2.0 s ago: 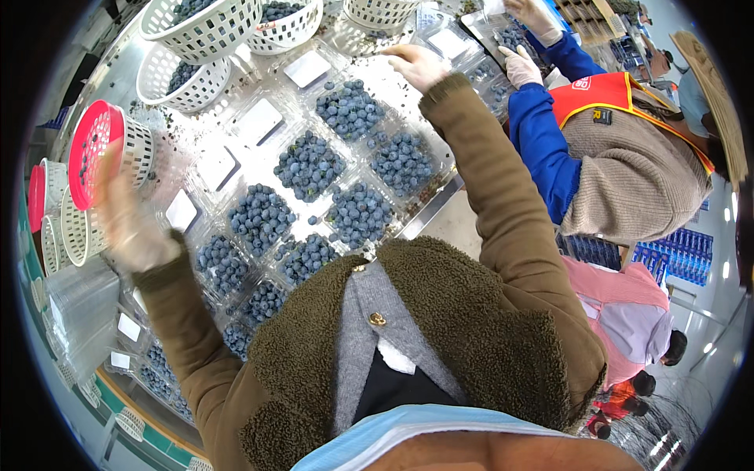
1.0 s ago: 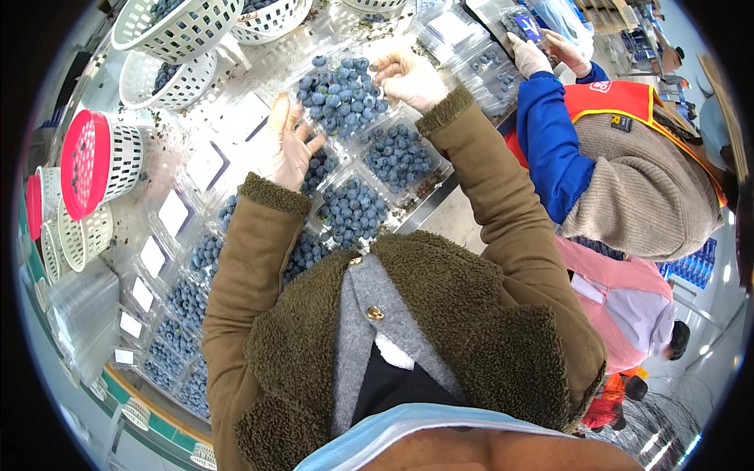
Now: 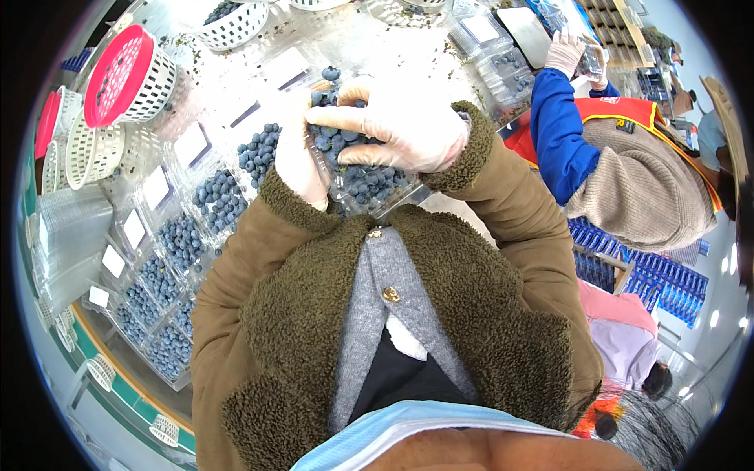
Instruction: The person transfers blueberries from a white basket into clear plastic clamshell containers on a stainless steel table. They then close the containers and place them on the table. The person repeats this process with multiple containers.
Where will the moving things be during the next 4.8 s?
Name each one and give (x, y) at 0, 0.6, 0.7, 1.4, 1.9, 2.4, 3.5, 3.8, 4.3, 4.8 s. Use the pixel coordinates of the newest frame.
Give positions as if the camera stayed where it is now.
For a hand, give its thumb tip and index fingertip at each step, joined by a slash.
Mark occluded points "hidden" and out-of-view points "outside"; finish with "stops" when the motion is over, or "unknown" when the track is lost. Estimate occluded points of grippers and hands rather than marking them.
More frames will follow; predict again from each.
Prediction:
clear plastic clamshell of blueberries: (344, 120) (323, 111) (322, 108) (317, 112) (315, 99) (311, 98) (306, 99) (316, 102) (332, 107) (329, 107)
left hand: (302, 94)/(331, 80) (285, 86)/(313, 75) (286, 84)/(313, 73) (288, 85)/(309, 76) (267, 83)/(292, 74) (265, 77)/(298, 65) (257, 79)/(287, 69) (266, 82)/(299, 73) (280, 86)/(315, 76) (279, 90)/(305, 76)
right hand: (348, 157)/(313, 115) (335, 132)/(306, 113) (331, 129)/(301, 107) (333, 128)/(303, 111) (314, 11)/outside (323, 86)/(307, 73) unknown

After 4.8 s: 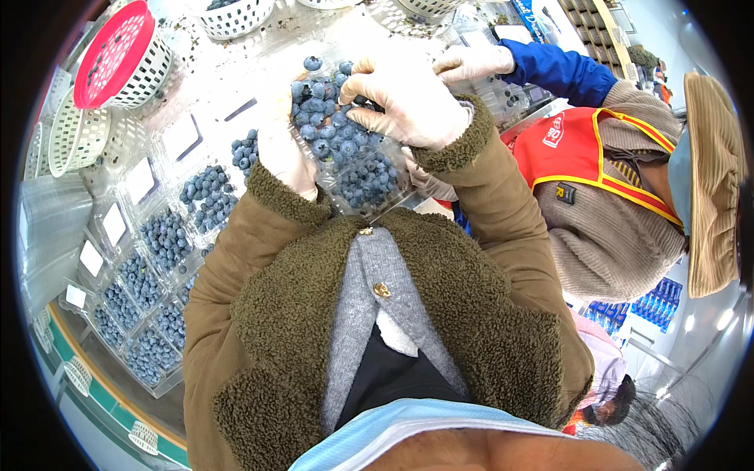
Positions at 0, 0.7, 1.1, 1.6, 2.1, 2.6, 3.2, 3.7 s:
clear plastic clamshell of blueberries: (336, 113) (333, 113) (334, 122) (329, 120) (329, 120) (334, 120) (331, 120) (313, 116)
blueberry: (359, 100) (399, 69) hidden hidden hidden hidden hidden hidden
left hand: (283, 88)/(310, 76) (275, 88)/(303, 85) (283, 96)/(306, 90) (284, 93)/(310, 88) (273, 92)/(303, 83) (281, 88)/(316, 81) (280, 90)/(312, 83) (257, 96)/(284, 85)
right hand: (355, 113)/(351, 98) (400, 79)/(395, 55) (397, 106)/(383, 95) (349, 135)/(343, 119) (347, 100)/(326, 84) (338, 107)/(319, 86) (338, 107)/(329, 88) (409, 16)/(416, 11)

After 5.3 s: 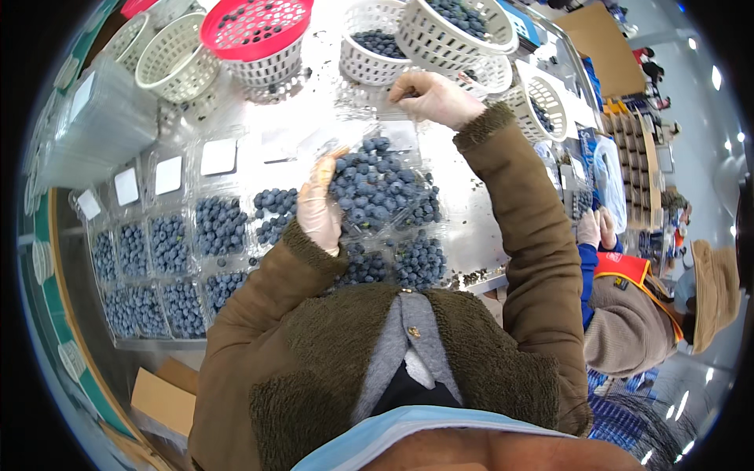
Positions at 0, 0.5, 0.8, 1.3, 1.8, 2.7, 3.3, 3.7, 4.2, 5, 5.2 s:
clear plastic clamshell of blueberries: (376, 185) (383, 211) (374, 220) (317, 232) (262, 232) (230, 225) (255, 228) (303, 252) (331, 261) (363, 238) (362, 236)
blueberry: hidden hidden (395, 110) (371, 134) hidden hidden hidden hidden hidden hidden hidden
left hand: (324, 160)/(342, 152) (340, 181)/(364, 168) (329, 193)/(356, 180) (263, 202)/(291, 191) (211, 206)/(240, 192) (179, 207)/(202, 191) (201, 199)/(229, 186) (253, 208)/(284, 204) (284, 218)/(317, 219) (319, 196)/(351, 197) (321, 196)/(352, 196)
right hand: (399, 103)/(397, 102) (387, 119)/(381, 115) (385, 126)/(375, 99) (364, 142)/(357, 125) (339, 80)/(336, 67) (279, 84)/(295, 76) (315, 142)/(313, 133) (357, 245)/(356, 221) (369, 277)/(366, 267) (394, 257)/(394, 235) (394, 252)/(395, 232)

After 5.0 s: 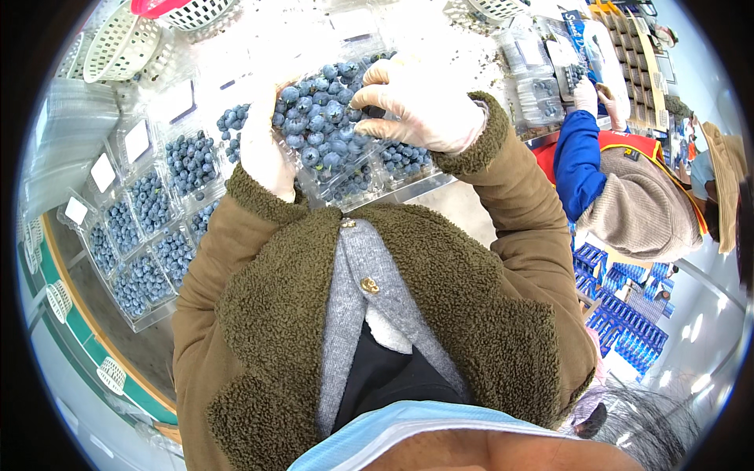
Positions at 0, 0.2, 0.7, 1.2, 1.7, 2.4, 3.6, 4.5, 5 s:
clear plastic clamshell of blueberries: (325, 115) (324, 114) (319, 117) (317, 114) (312, 115) (289, 105) (315, 123) (315, 118) (296, 106)
left hand: (266, 83)/(305, 78) (269, 84)/(306, 77) (269, 87)/(303, 80) (264, 90)/(295, 78) (263, 88)/(289, 80) (232, 85)/(259, 71) (259, 86)/(294, 75) (261, 89)/(297, 77) (241, 85)/(272, 73)
right hand: (365, 128)/(358, 103) (365, 125)/(360, 101) (362, 124)/(348, 108) (358, 120)/(342, 107) (349, 117)/(339, 110) outside (317, 88)/(308, 77) (310, 89)/(314, 80) (302, 58)/(306, 43)

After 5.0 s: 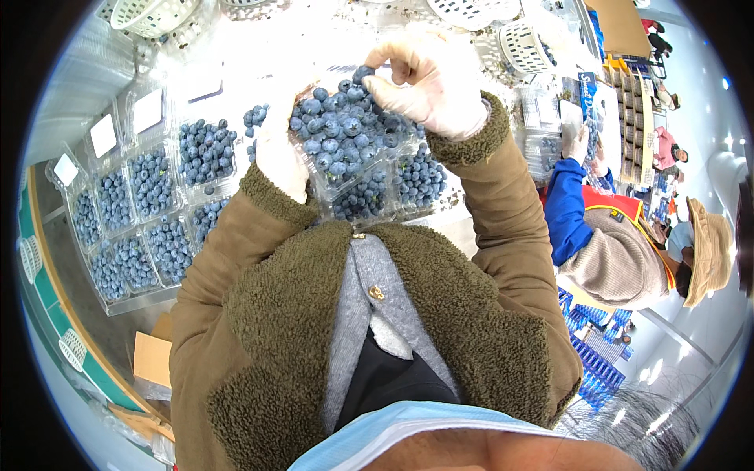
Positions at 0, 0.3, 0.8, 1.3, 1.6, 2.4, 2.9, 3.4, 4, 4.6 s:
clear plastic clamshell of blueberries: (344, 125) (334, 121) (351, 128) (369, 150) (363, 145) (370, 143) (368, 136) (373, 138) (343, 119) (327, 103)
left hand: (293, 87)/(327, 83) (278, 88)/(308, 79) (295, 85)/(329, 81) (323, 99)/(361, 102) (314, 98)/(345, 95) (321, 88)/(371, 91) (320, 92)/(361, 92) (330, 85)/(365, 90) (296, 77)/(326, 78) (268, 65)/(308, 63)
right hand: (371, 83)/(376, 67) outside (445, 93)/(437, 75) (415, 159)/(416, 126) (414, 124)/(412, 100) (388, 131)/(375, 110) (411, 108)/(394, 85) (401, 148)/(392, 134) (372, 124)/(365, 115) outside

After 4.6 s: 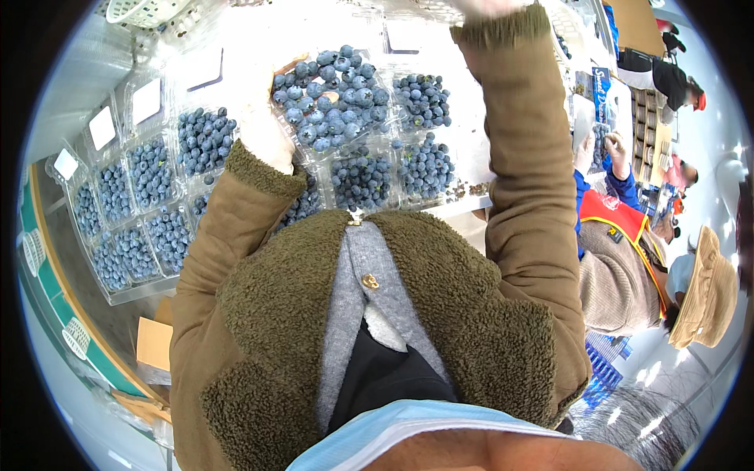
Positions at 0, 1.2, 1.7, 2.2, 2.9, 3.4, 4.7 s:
clear plastic clamshell of blueberries: (330, 99) (364, 141) (362, 138) (366, 139) (348, 123) (347, 123) (345, 116)
left hand: (267, 59)/(311, 55) (325, 82)/(369, 88) (322, 86)/(358, 90) (326, 85)/(358, 88) (305, 81)/(345, 79) (294, 82)/(332, 79) (281, 83)/(315, 70)
right hand: outside (384, 179)/(383, 147) (360, 184)/(359, 152) (420, 172)/(425, 148) (400, 159)/(387, 150) (388, 149)/(389, 130) (395, 88)/(390, 88)

